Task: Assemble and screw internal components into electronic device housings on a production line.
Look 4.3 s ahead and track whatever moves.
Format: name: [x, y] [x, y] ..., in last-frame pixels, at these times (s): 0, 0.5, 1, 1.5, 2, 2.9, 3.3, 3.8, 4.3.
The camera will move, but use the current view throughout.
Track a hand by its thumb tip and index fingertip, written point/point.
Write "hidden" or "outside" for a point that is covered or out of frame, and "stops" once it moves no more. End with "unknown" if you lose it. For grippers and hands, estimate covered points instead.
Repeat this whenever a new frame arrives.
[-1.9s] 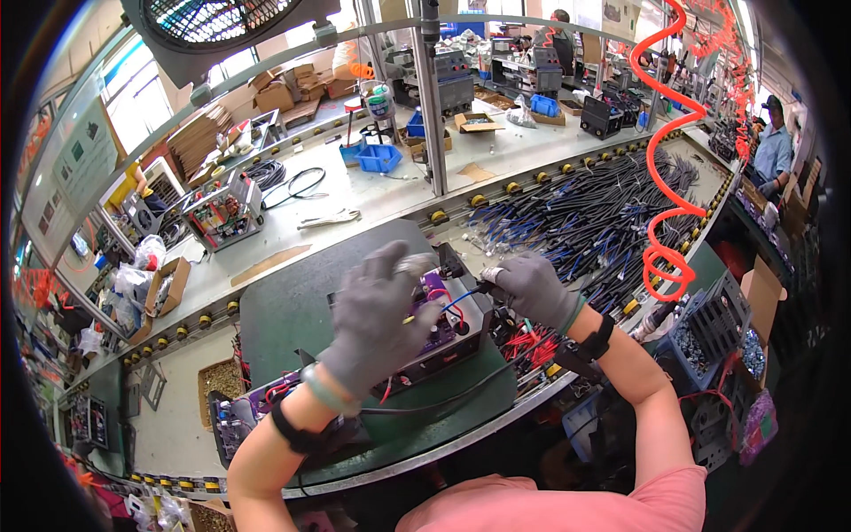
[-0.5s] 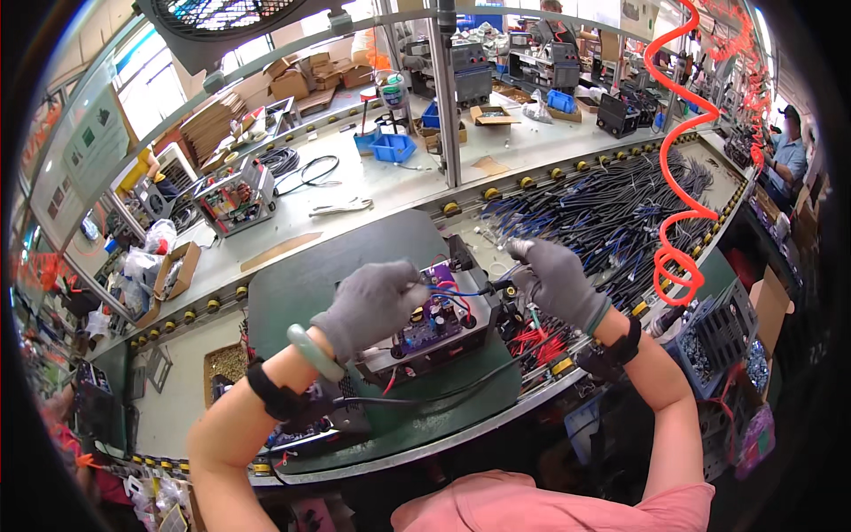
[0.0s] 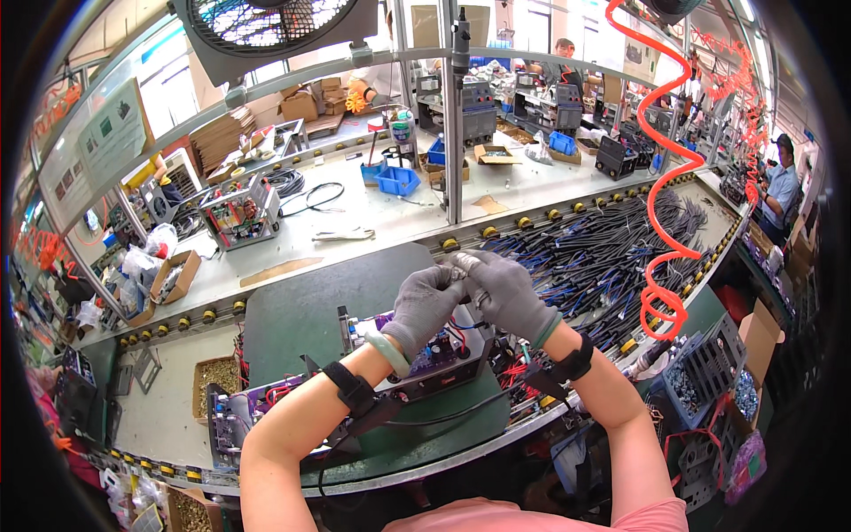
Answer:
left hand: [464, 283]/[462, 283] [464, 281]/[466, 281] [446, 310]/[437, 311] [447, 312]/[442, 318] [450, 303]/[442, 307] [444, 306]/[441, 305] [447, 309]/[444, 307] [443, 304]/[434, 305] [168, 438]/[165, 432]
right hand: [471, 284]/[458, 253] [476, 272]/[468, 249] [467, 299]/[472, 290] [469, 301]/[474, 298] [469, 297]/[471, 295] [470, 304]/[471, 295] [471, 304]/[472, 298] [473, 297]/[468, 284] [492, 288]/[477, 269]

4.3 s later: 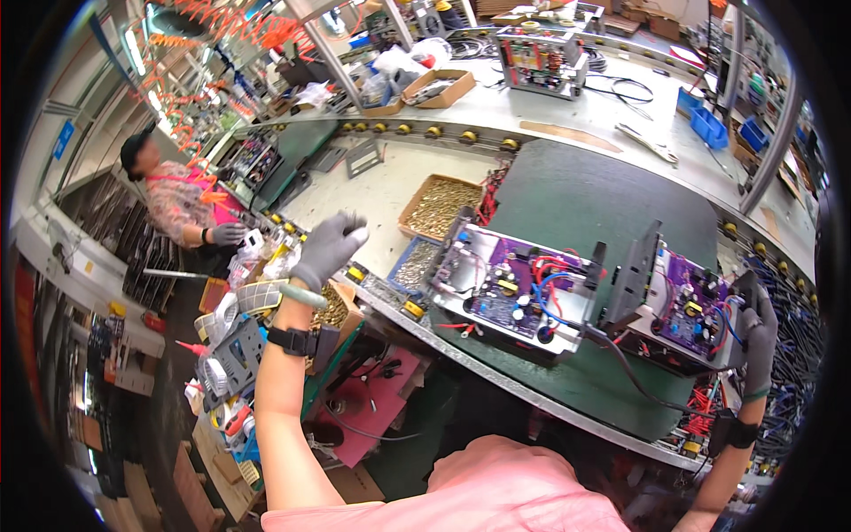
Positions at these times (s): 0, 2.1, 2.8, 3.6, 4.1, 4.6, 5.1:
left hand: [368, 233]/[366, 224] [469, 198]/[475, 191] [459, 186]/[461, 187] [456, 173]/[456, 175] [454, 179]/[453, 182] [450, 200]/[448, 204] [702, 306]/[702, 309]
right hand: [751, 314]/[752, 284] [731, 310]/[737, 294] [736, 313]/[741, 297] [735, 304]/[740, 294] [735, 307]/[742, 293] [735, 303]/[741, 294] [728, 287]/[731, 249]

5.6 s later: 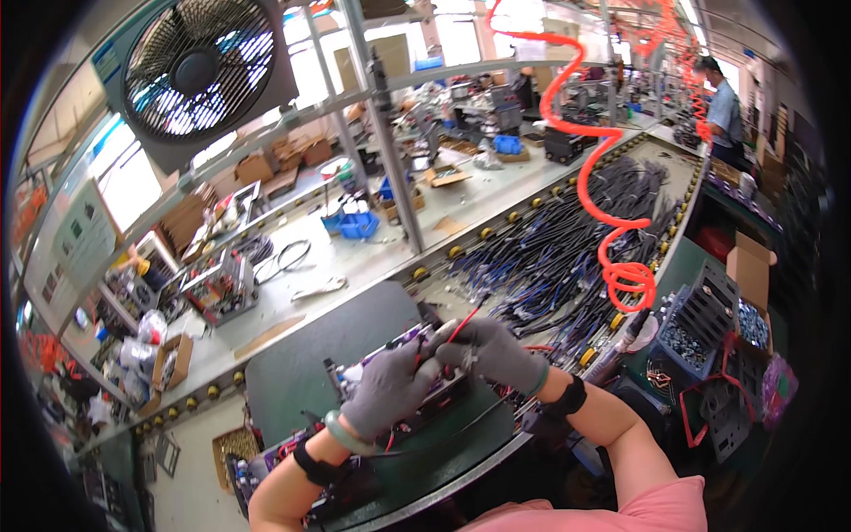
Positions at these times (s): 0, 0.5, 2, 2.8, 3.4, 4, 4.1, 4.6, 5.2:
short red wire with black ends: [418, 356] [366, 324] [382, 341] [387, 342] [393, 333] [378, 339] [380, 338] [393, 330] [396, 334]
short red wire with black ends: [465, 321] [427, 312] [411, 342] [430, 360] [419, 353] [407, 329] [407, 329] [405, 331] [412, 326]
left hand: [435, 365]/[431, 362] [382, 318]/[395, 329] [397, 356]/[400, 352] [397, 359]/[401, 356] [398, 355]/[397, 354] [398, 352]/[398, 353] [400, 353]/[399, 353] [402, 356]/[397, 354] [407, 352]/[402, 353]
right hand: [438, 357]/[430, 349] [419, 332]/[418, 325] [417, 350]/[420, 347] [437, 354]/[426, 353] [427, 353]/[426, 348] [408, 342]/[415, 337] [408, 342]/[416, 337] [408, 344]/[415, 339] [415, 342]/[420, 336]

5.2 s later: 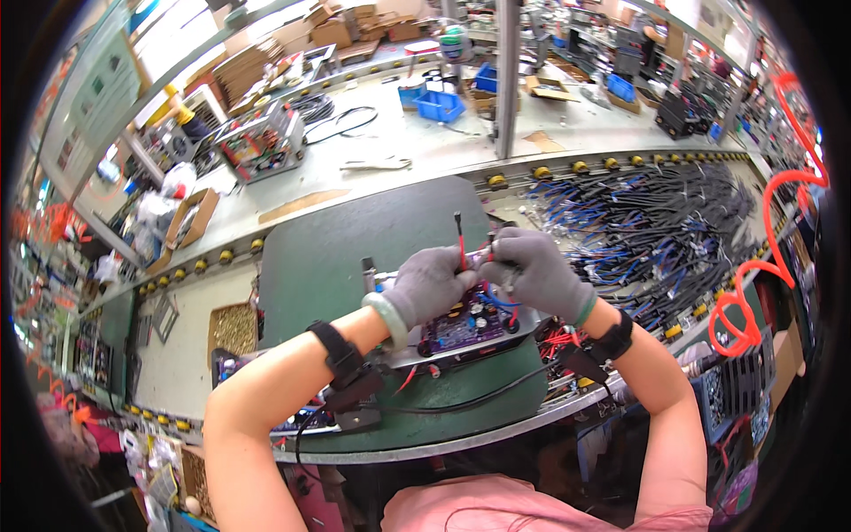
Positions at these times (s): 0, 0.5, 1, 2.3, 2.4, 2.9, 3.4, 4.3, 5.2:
open device housing with purple circuit board: [455, 319] [455, 319] [455, 319] [455, 319] [455, 319] [455, 319] [455, 319] [467, 338] [458, 346]
short red wire with black ends: [461, 247] [463, 241] [475, 248] [460, 257] [468, 255] [507, 277] [502, 267] [527, 321] [510, 322]
short red wire with black ends: [491, 250] [490, 252] [486, 259] [493, 259] [492, 264] [514, 281] [506, 275] [521, 324] [521, 324]
left hand: [468, 275]/[459, 273] [472, 271]/[467, 273] [472, 286]/[467, 281] [465, 287]/[462, 280] [467, 280]/[467, 271] [512, 273]/[506, 269] [507, 262]/[507, 268] [511, 305]/[501, 302] [491, 306]/[493, 303]
right hand: [488, 271]/[496, 266] [488, 268]/[500, 265] [479, 271]/[493, 268] [481, 264]/[496, 263] [482, 262]/[496, 260] [520, 257]/[520, 248] [513, 246]/[510, 243] [548, 308]/[545, 282] [539, 308]/[537, 283]

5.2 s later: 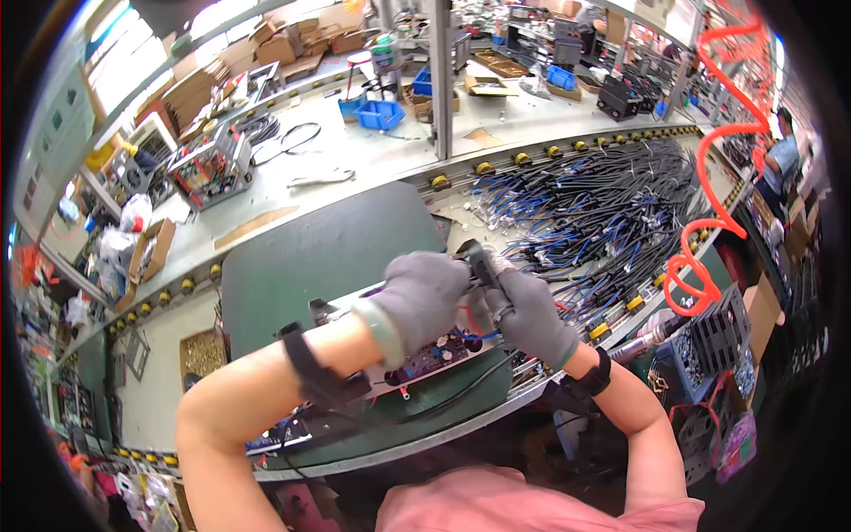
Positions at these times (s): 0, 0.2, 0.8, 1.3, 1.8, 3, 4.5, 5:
open device housing with purple circuit board: [419, 339] [416, 328] [406, 328] [417, 336] [419, 343] [402, 301] stops
short red wire with black ends: [468, 311] [457, 297] [443, 296] [443, 311] [444, 320] [425, 252] stops
left hand: [445, 296]/[447, 293] [455, 287]/[461, 270] [442, 266]/[439, 262] [443, 291]/[448, 281] [436, 300]/[437, 296] [326, 327]/[336, 287] [470, 432]/[473, 409] [423, 435]/[436, 404]
right hand: [492, 293]/[488, 269] [485, 274]/[486, 266] [477, 277]/[479, 245] [484, 292]/[482, 257] [487, 310]/[492, 267] [472, 244]/[471, 236] [377, 494]/[371, 472] [379, 469]/[357, 437]

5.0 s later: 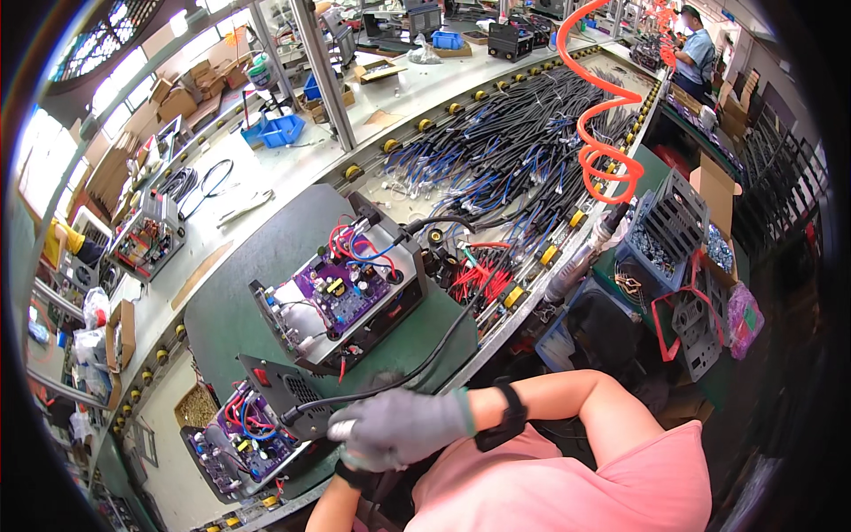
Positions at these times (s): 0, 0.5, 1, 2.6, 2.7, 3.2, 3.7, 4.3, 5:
open device housing with purple circuit board: [343, 290] [343, 290] [343, 290] [327, 293] [327, 283] [332, 309] [326, 339] stops
open device housing with purple circuit board: [255, 428] [255, 428] [255, 428] [268, 416] [252, 401] [271, 405] stops
pneumatic screwdriver with orange coiled hose: [582, 255] [582, 255] [582, 255] hidden hidden hidden hidden hidden [401, 382]
left hand: [414, 416]/[413, 381] [407, 418]/[390, 389] [408, 417]/[392, 391] [269, 473]/[261, 457] [238, 448]/[245, 444] [248, 451]/[251, 446] outside outside outside
right hand: [377, 460]/[344, 435] [441, 251]/[442, 247] [432, 268]/[436, 259] [422, 257]/[415, 255] [410, 226]/[409, 231] [431, 236]/[402, 228] [484, 226]/[477, 209] [529, 285]/[514, 264] [399, 414]/[386, 376]

